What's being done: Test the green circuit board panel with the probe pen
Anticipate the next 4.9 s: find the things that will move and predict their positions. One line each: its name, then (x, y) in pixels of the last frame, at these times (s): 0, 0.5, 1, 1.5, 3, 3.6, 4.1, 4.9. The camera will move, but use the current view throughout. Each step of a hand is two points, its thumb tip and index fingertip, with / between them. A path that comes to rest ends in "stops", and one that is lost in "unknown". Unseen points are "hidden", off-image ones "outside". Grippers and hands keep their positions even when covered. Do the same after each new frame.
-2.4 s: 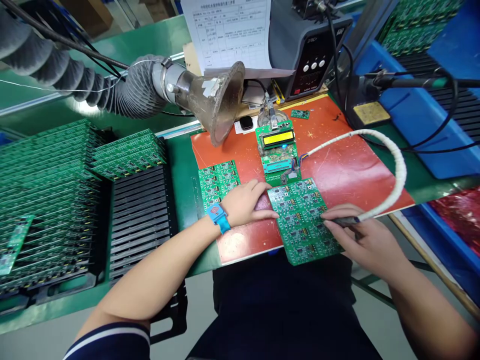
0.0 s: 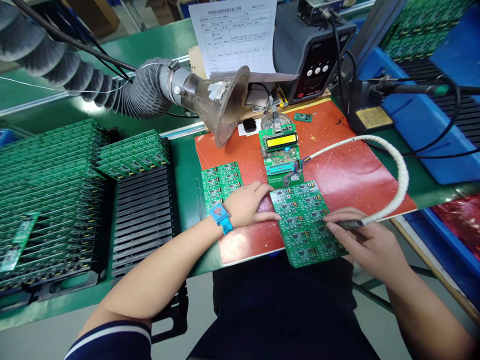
probe pen with white-wrapped cable: (349, 225) (350, 224) (362, 238) stops
left hand: (284, 222)/(272, 191) (283, 220)/(272, 191) (283, 219)/(272, 191) (283, 219)/(272, 191) (282, 220)/(272, 191) (283, 218)/(272, 191) (282, 219)/(272, 191) (284, 233)/(290, 209)
right hand: (332, 225)/(327, 223) (332, 225)/(328, 223) (343, 240)/(338, 237) (342, 242)/(336, 237) stops

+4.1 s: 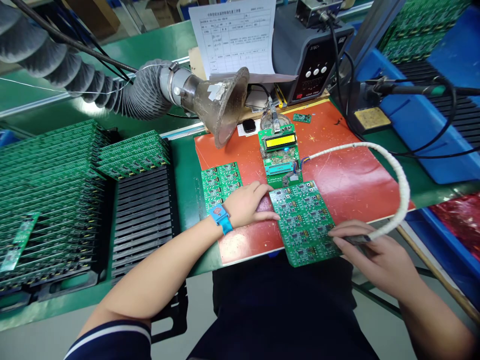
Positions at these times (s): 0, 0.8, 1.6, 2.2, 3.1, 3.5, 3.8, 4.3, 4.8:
probe pen with white-wrapped cable: (355, 239) (358, 239) (329, 247) stops
left hand: (281, 218)/(271, 191) (283, 233)/(289, 209) (286, 242)/(288, 207) (286, 243)/(288, 206) (286, 241)/(288, 206) (286, 242)/(288, 207) (286, 241)/(288, 206) (286, 242)/(288, 207) (286, 241)/(285, 204)
right hand: (338, 240)/(333, 238) (339, 243)/(334, 238) (314, 247)/(309, 245) (311, 248)/(307, 248) stops

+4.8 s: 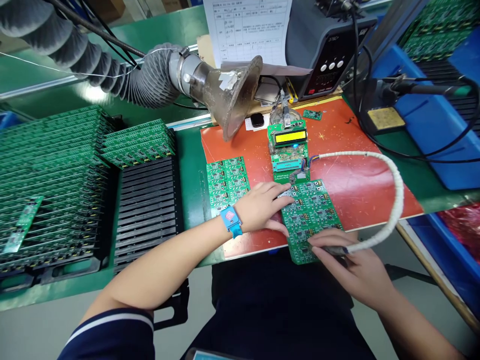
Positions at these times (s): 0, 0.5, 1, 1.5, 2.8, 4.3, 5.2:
probe pen with white-wrapped cable: (335, 250) (334, 249) (328, 230) (326, 232) (326, 231) (326, 231) (322, 211)
left hand: (290, 238)/(292, 201) (290, 238)/(291, 201) (290, 238)/(292, 202) (290, 238)/(292, 202) (289, 236)/(291, 202) (289, 215)/(274, 187) (287, 215)/(274, 189)
right hand: (318, 248)/(313, 247) (318, 250)/(312, 245) (312, 230)/(308, 229) (309, 231)/(306, 227) (311, 230)/(305, 228) (311, 230)/(305, 228) (306, 213)/(302, 210)

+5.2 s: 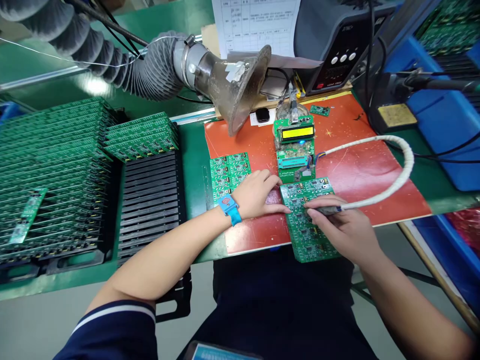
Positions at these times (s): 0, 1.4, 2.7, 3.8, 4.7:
probe pen with white-wrapped cable: (329, 209) (326, 211) (326, 211) (326, 207) (319, 194)
right hand: (312, 211)/(308, 208) (310, 212)/(306, 211) (310, 211)/(308, 211) (310, 207)/(306, 206) (304, 194)/(301, 196)

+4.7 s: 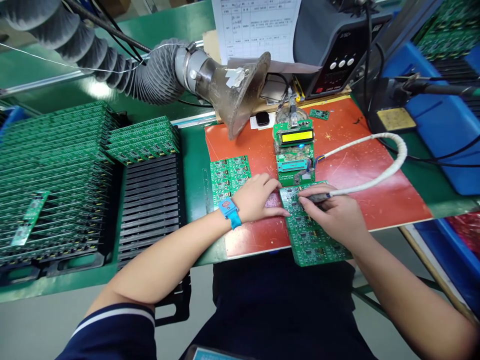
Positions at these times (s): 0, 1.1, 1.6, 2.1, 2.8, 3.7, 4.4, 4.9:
probe pen with white-wrapped cable: (318, 197) (318, 197) (319, 196) (318, 196) (319, 196) (314, 181) stops
right hand: (304, 198)/(301, 199) (304, 197)/(302, 199) (304, 197)/(302, 200) (304, 197)/(302, 200) (304, 197)/(302, 200) (299, 183)/(297, 183) stops

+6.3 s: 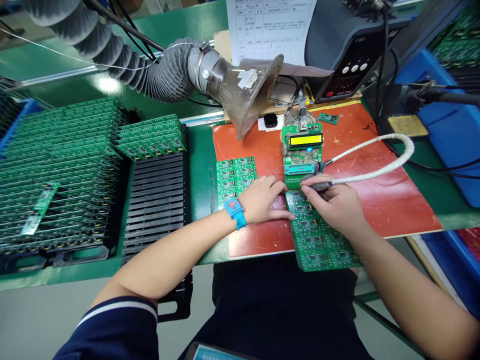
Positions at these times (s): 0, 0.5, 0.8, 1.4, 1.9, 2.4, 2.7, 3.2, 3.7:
probe pen with white-wrapped cable: (320, 186) (321, 186) (321, 186) (344, 187) (353, 181) (345, 181) stops
green circuit board panel: (320, 228) (320, 228) (320, 228) (322, 223) (244, 201) (233, 188) (235, 184) (235, 182) (241, 186)
left hand: (296, 223)/(284, 193) (301, 219)/(284, 193) (300, 218)/(285, 195) (303, 209)/(292, 194) (252, 170)/(258, 162) (223, 165)/(224, 154) (219, 164)/(219, 153) (226, 157)/(218, 156) (253, 171)/(240, 168)
right hand: (306, 187)/(304, 188) (305, 188)/(303, 187) (306, 188)/(304, 188) (324, 190)/(318, 186) (335, 182)/(337, 171) (327, 184)/(326, 177) (324, 185)/(321, 179) stops

